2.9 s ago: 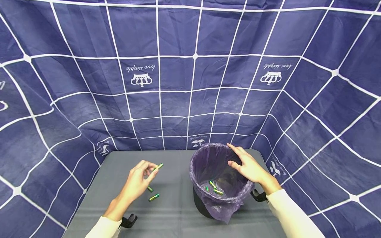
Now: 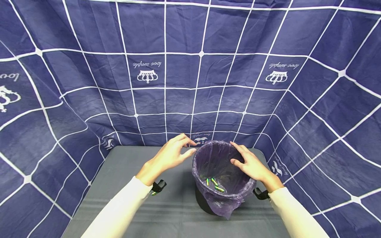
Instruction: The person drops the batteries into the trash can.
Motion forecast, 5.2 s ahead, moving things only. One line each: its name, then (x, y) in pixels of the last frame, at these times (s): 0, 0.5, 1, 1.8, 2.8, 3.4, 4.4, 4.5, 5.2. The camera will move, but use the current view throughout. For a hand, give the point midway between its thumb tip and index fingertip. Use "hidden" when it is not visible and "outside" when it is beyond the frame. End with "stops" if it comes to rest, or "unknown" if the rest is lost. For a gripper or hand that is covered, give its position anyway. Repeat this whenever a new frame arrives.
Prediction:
green and yellow battery: (153, 183) (153, 183) (153, 183) (153, 183) (151, 183) (151, 183) (159, 167) (161, 165) (182, 150)
left hand: (193, 150) (179, 156) (166, 164) (151, 179) (150, 186) (149, 186) (157, 170) (159, 168) (179, 153)

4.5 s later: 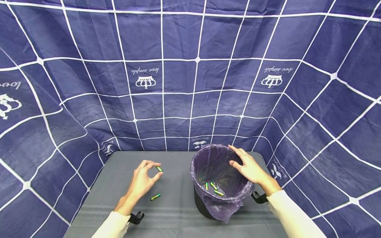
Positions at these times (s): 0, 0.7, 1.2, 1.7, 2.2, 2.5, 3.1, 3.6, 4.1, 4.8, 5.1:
green and yellow battery: (159, 169) (178, 153) (197, 147) (210, 146) hidden hidden hidden hidden hidden hidden hidden
left hand: (157, 172) (177, 156) (197, 150) (211, 149) (209, 152) (205, 152) (194, 156) (180, 158) (169, 164) (161, 177) (158, 186)

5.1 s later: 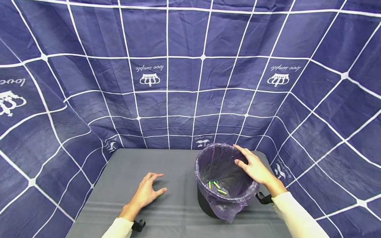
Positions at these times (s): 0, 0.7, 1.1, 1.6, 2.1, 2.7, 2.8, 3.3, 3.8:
green and yellow battery: (159, 195) (159, 195) (159, 194) (159, 195) (163, 186) (175, 169) (178, 165) (198, 150) (216, 142)
left hand: (161, 185) (159, 196) (158, 199) (158, 199) (161, 190) (174, 171) (177, 168) (196, 151) (216, 144)

